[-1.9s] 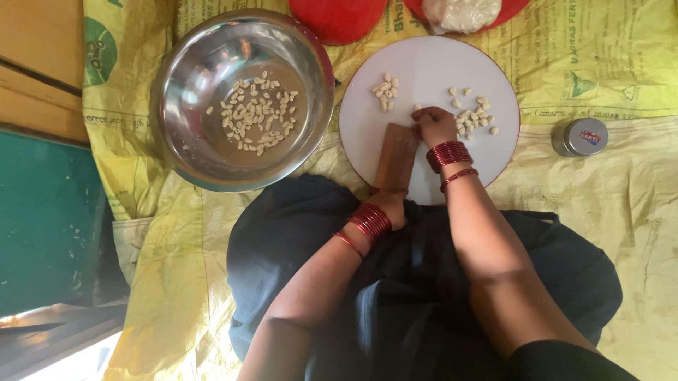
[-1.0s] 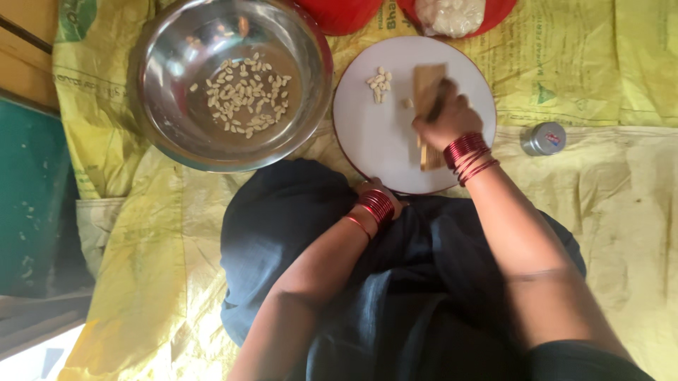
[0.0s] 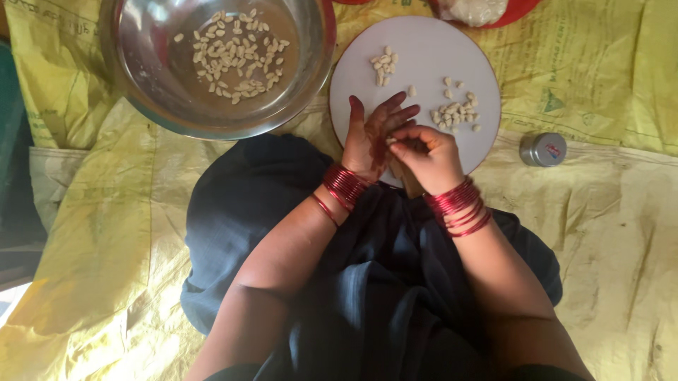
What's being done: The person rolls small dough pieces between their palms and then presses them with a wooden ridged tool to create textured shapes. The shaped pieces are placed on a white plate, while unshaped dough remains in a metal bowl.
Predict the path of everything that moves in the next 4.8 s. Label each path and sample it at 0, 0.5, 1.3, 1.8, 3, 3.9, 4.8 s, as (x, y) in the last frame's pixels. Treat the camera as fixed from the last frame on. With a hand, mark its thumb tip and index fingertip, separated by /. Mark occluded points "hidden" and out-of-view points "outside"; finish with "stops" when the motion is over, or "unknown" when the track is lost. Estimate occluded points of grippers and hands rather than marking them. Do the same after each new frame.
ridged wooden paddle: (404, 173) (404, 173) (404, 173) (404, 173) (404, 173) (413, 156) (404, 161)
small dough piece: (391, 141) hidden hidden hidden (420, 149) (393, 147) (394, 148)
left hand: (349, 101)/(403, 99) (345, 110)/(407, 93) (347, 108)/(415, 91) (335, 102)/(399, 83) (358, 109)/(371, 105) (392, 152)/(387, 143) (397, 154)/(371, 125)
right hand: (394, 148)/(395, 139) (392, 193)/(386, 142) (382, 198)/(384, 142) (374, 209)/(377, 150) (414, 152)/(415, 144) (392, 189)/(416, 131) (392, 187)/(414, 134)

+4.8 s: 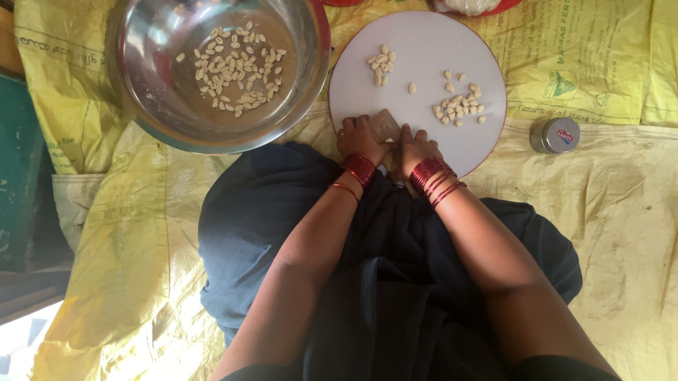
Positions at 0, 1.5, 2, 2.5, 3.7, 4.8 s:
ridged wooden paddle: (391, 146) (388, 147) (389, 145) (398, 151) (410, 152) hidden
small dough piece: (389, 140) (357, 110) (351, 96) stops
left hand: (393, 145)/(365, 118) (359, 113)/(358, 115) (356, 124)/(358, 107) (366, 128)/(367, 117) (332, 94)/(387, 84) (330, 91)/(375, 82)
right hand: (389, 179)/(409, 124) (387, 184)/(407, 125) (386, 186)/(411, 123) (435, 120)/(441, 102) (377, 171)/(361, 124) (376, 146)/(365, 130)

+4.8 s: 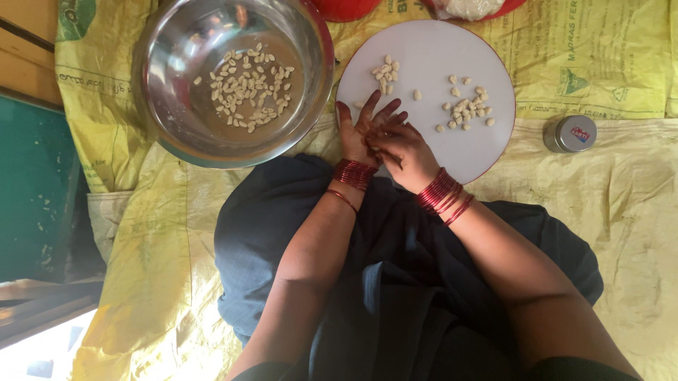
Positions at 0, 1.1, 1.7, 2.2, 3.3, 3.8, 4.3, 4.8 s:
small dough piece: hidden (400, 148) (400, 148) (396, 150) (383, 131) (386, 104) stops
left hand: (335, 104)/(381, 91) (403, 141)/(373, 121) (407, 154)/(374, 124) (399, 145)/(371, 129) (390, 144)/(381, 139) (387, 144)/(377, 127) stops
right hand: (381, 153)/(370, 138) (406, 180)/(427, 124) (404, 182)/(422, 133) (404, 185)/(423, 129) (411, 175)/(423, 128) (441, 137)/(443, 116) (436, 130)/(432, 125) (401, 150)/(399, 142)

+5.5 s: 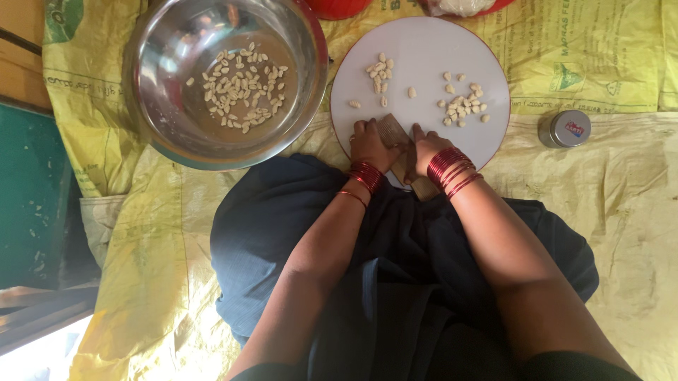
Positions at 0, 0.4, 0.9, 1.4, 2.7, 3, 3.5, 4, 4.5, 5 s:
small dough piece: (396, 146) (396, 146) (393, 146) (391, 145) (378, 122) (374, 98) stops
left hand: (406, 148)/(372, 119) (405, 153)/(372, 119) (401, 149)/(375, 128) (395, 140)/(374, 128) (374, 125)/(362, 125) (374, 136)/(370, 128) (377, 135)/(371, 127) (377, 136)/(371, 127) (379, 136)/(372, 127) (391, 133)/(371, 127)
right hand: (408, 178)/(418, 123) (405, 182)/(418, 123) (406, 183)/(419, 122) (406, 185)/(419, 123) (407, 185)/(419, 122) (407, 185)/(419, 121) (442, 127)/(447, 113) (430, 132)/(429, 129) (402, 145)/(396, 138) (402, 181)/(411, 121)

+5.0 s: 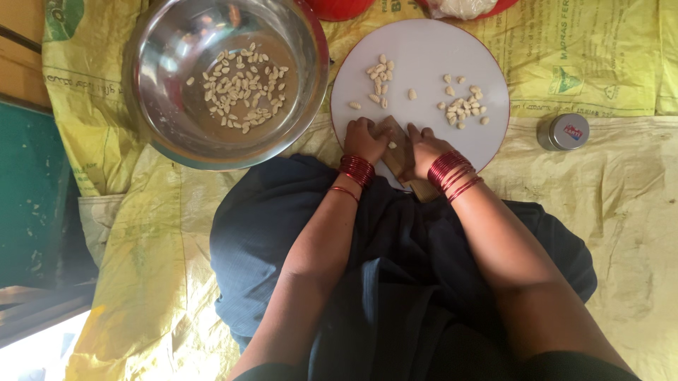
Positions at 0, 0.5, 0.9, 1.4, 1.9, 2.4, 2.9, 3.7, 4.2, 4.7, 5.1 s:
small dough piece: (392, 145) (392, 147) (393, 147) (389, 144) (382, 136) (375, 133) (364, 118) (366, 111) stops
left hand: (391, 134)/(371, 128) (400, 151)/(371, 125) (401, 151)/(372, 127) (391, 139)/(371, 128) (382, 130)/(369, 134) (377, 140)/(364, 130) (374, 135)/(366, 132) (375, 135)/(372, 126) (376, 136)/(373, 126) (374, 136)/(373, 125) (386, 133)/(374, 122)
right hand: (402, 182)/(411, 122) (403, 187)/(409, 126) (403, 187)/(407, 126) (400, 187)/(407, 132) (400, 189)/(406, 129) (400, 188)/(404, 127) (399, 187)/(403, 126) (425, 137)/(442, 121) (452, 132)/(462, 129) (394, 161)/(396, 131) (401, 188)/(416, 129)

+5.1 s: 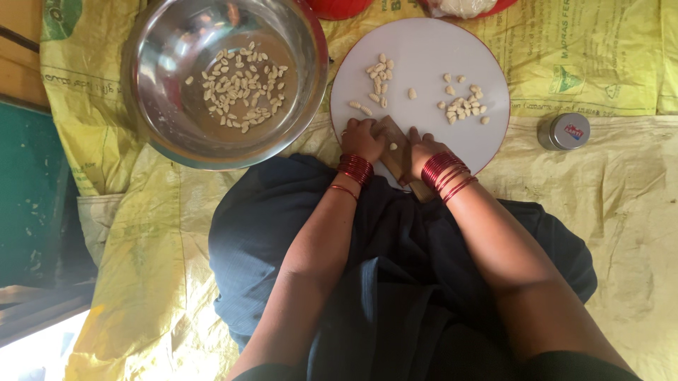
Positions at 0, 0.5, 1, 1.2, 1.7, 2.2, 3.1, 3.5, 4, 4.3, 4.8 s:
small dough piece: (393, 146) (393, 144) (389, 146) (386, 141) (375, 132) (377, 128) (374, 106) stops
left hand: (385, 132)/(373, 121) (399, 152)/(375, 122) (392, 142)/(374, 125) (387, 136)/(373, 126) (370, 125)/(369, 128) (383, 133)/(373, 135) (388, 144)/(374, 123) stops
right hand: (400, 187)/(415, 128) (399, 186)/(411, 126) (397, 187)/(414, 125) (398, 187)/(414, 126) (399, 189)/(414, 126) (399, 188)/(414, 125) (445, 123)/(466, 113) (445, 124)/(464, 113) (449, 121)/(461, 114) (440, 125)/(448, 122) (422, 133)/(421, 128)

